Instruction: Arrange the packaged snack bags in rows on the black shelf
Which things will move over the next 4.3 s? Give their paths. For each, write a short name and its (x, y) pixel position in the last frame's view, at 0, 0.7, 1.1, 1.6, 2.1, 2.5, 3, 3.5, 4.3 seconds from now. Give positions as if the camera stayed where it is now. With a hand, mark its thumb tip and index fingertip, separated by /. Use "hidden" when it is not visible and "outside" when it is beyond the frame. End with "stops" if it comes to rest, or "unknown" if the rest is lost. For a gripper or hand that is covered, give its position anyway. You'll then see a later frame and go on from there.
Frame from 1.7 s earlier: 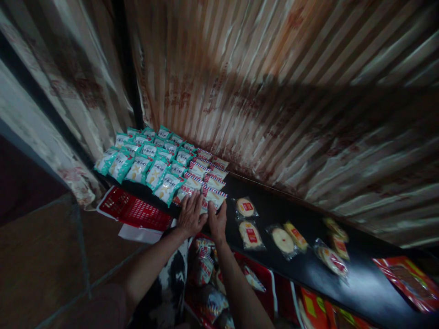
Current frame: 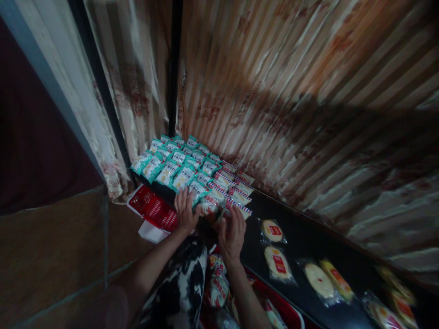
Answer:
red and white snack bag: (211, 203) (211, 203) (211, 203) (211, 203) (214, 197) (213, 205) (213, 206) (215, 204) (218, 210)
left hand: (199, 205)/(193, 191) (195, 203)/(186, 189) (193, 200)/(183, 186) (193, 198)/(189, 186) (192, 200)/(186, 186) (214, 223)/(214, 208) (213, 219)/(213, 205) (216, 218)/(217, 205) (237, 251)/(242, 236)
right hand: (224, 220)/(230, 207) (200, 204)/(200, 193) (195, 202)/(197, 190) (195, 202)/(195, 189) (213, 217)/(212, 201) (237, 233)/(245, 222) (228, 227)/(245, 219) (229, 226)/(245, 221) (244, 248)/(255, 238)

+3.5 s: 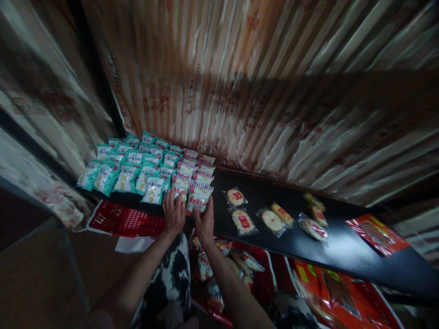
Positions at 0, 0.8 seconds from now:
left hand: (183, 205)/(182, 192) (206, 226)/(207, 212)
right hand: (197, 208)/(210, 197) (212, 221)/(220, 209)

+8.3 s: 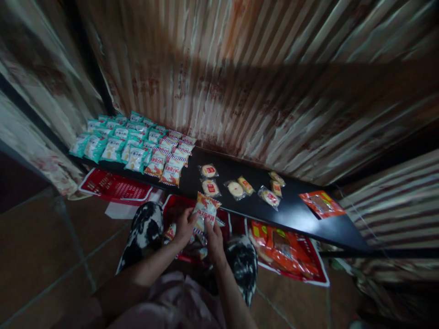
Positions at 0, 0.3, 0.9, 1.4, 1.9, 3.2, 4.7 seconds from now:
red and white snack bag: (205, 211) (204, 212) (203, 217) (195, 231) (192, 234) (203, 211) (198, 190)
left hand: (197, 213)/(196, 210) (194, 210)/(195, 209) (193, 209)/(195, 209) (194, 220)/(195, 222) (200, 222)/(204, 218) (198, 207)/(199, 207) (190, 183)/(191, 186)
right hand: (208, 219)/(204, 213) (207, 217)/(204, 213) (211, 216)/(214, 211) (203, 232)/(211, 213) (194, 238)/(194, 229) (205, 219)/(207, 213) (198, 202)/(203, 194)

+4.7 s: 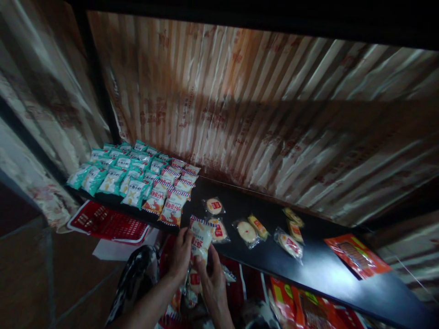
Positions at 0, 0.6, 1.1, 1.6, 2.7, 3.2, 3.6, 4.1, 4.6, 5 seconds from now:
red and white snack bag: (200, 239) (203, 217) (208, 205) (211, 192) (209, 180) (206, 178) stops
left hand: (191, 230)/(192, 231) (196, 213)/(194, 211) (198, 205)/(199, 201) (204, 196)/(203, 189) (209, 190)/(207, 184) (210, 189)/(206, 184) (210, 188)/(207, 184) (208, 189)/(205, 184) stops
right hand: (201, 259)/(206, 243) (204, 229)/(202, 228) (209, 216)/(208, 219) (212, 201)/(213, 201) (213, 184)/(212, 185) (211, 183)/(210, 184) unknown

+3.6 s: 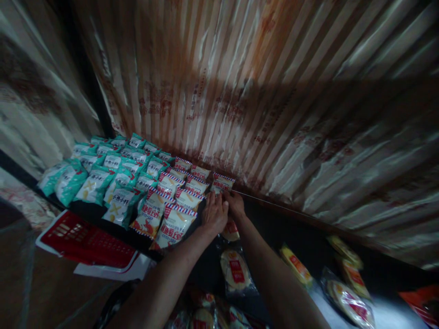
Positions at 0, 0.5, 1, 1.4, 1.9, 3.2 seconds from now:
red and white snack bag: (220, 187) (217, 187) (217, 187) (216, 187) (216, 186) (216, 203)
left hand: (224, 203)/(219, 195) (222, 203)/(217, 195) (221, 204)/(216, 196) (219, 204)/(215, 195) (221, 203)/(216, 195) (195, 317)/(199, 288)

